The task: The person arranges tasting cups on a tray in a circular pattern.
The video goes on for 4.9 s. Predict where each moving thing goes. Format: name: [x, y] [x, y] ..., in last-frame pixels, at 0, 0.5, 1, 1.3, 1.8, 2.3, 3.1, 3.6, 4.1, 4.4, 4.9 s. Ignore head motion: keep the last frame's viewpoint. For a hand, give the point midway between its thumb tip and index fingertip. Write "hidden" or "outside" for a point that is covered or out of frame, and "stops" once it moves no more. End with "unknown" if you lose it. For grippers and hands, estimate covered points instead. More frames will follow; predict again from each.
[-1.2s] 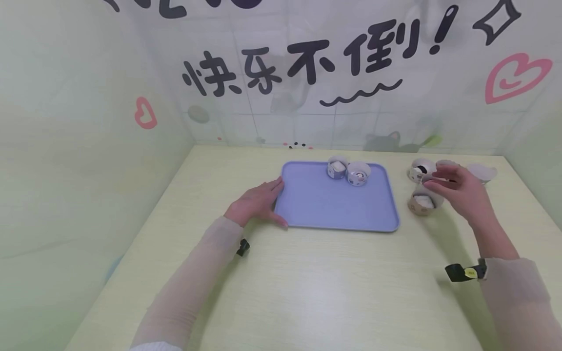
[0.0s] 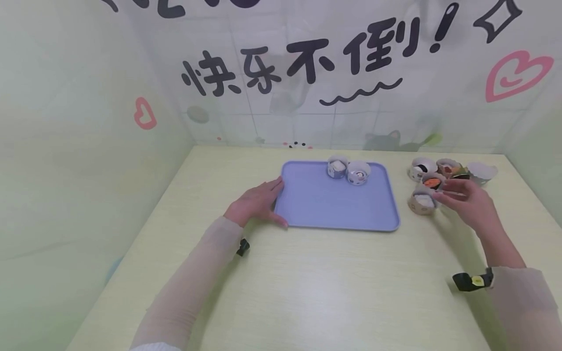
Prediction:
paper cup with white food piece: [423, 201] [423, 201] [424, 202] [424, 201] [424, 201] [423, 200] [408, 193] [393, 191] [379, 191] [374, 189] [369, 188]
right hand: [429, 189] [430, 192] [425, 195] [422, 198] [421, 197] [423, 195] [404, 190] [389, 187] [375, 186] [370, 184] [367, 184]

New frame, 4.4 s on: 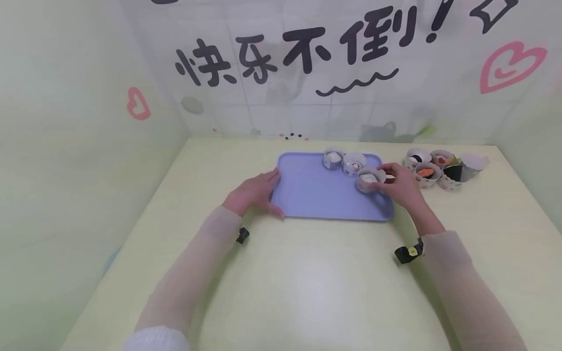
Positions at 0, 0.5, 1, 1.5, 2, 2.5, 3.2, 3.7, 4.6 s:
right hand: [366, 176] [363, 175] [361, 174] [359, 174] [362, 174] [372, 172] [392, 167] [408, 166] [423, 166]

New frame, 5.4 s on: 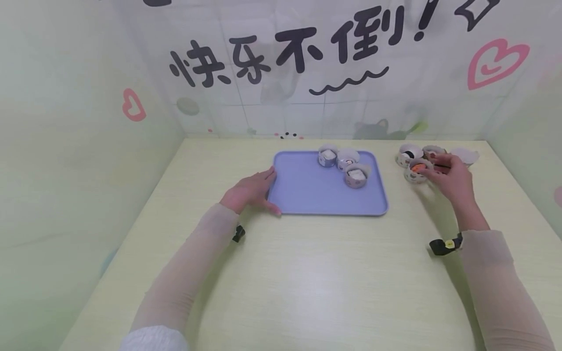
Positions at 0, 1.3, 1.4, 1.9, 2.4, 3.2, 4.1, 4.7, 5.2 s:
paper cup with salmon sushi: [418, 172] [408, 172] [408, 171] [407, 172] [406, 172] [405, 173] [400, 176] [397, 178] [391, 179]
right hand: [418, 162] [407, 163] [405, 165] [402, 167] [403, 168] [400, 170] [395, 173] [392, 175] [385, 176]

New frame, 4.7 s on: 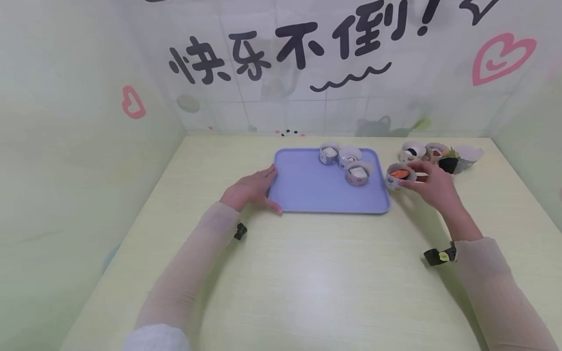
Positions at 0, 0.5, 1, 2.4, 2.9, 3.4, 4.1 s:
paper cup with salmon sushi: [400, 176] [393, 177] [386, 178] [363, 190] stops
left hand: [272, 189] [273, 181] [267, 172] stops
right hand: [394, 173] [386, 174] [380, 174] [359, 187] stops

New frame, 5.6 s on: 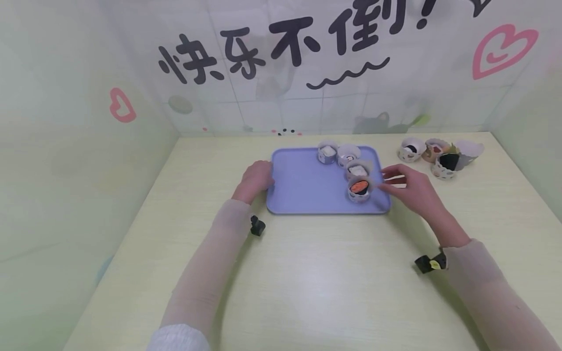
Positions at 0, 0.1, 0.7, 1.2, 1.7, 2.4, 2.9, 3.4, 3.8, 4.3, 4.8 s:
right hand: [372, 179] [374, 178] [392, 177] [410, 173] [418, 169] [431, 162] [439, 155] [448, 152] [451, 156] [450, 158] [445, 162]

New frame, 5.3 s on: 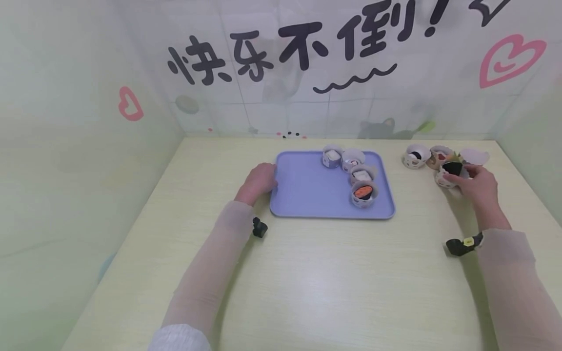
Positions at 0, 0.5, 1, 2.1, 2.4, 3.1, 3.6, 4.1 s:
paper cup with seaweed hand roll: [450, 173] [446, 174] [440, 176] [421, 181] [415, 179] [397, 178] [378, 182] [358, 186]
right hand: [449, 169] [446, 169] [438, 172] [415, 178] [410, 176] [390, 173] [371, 177] [350, 182]

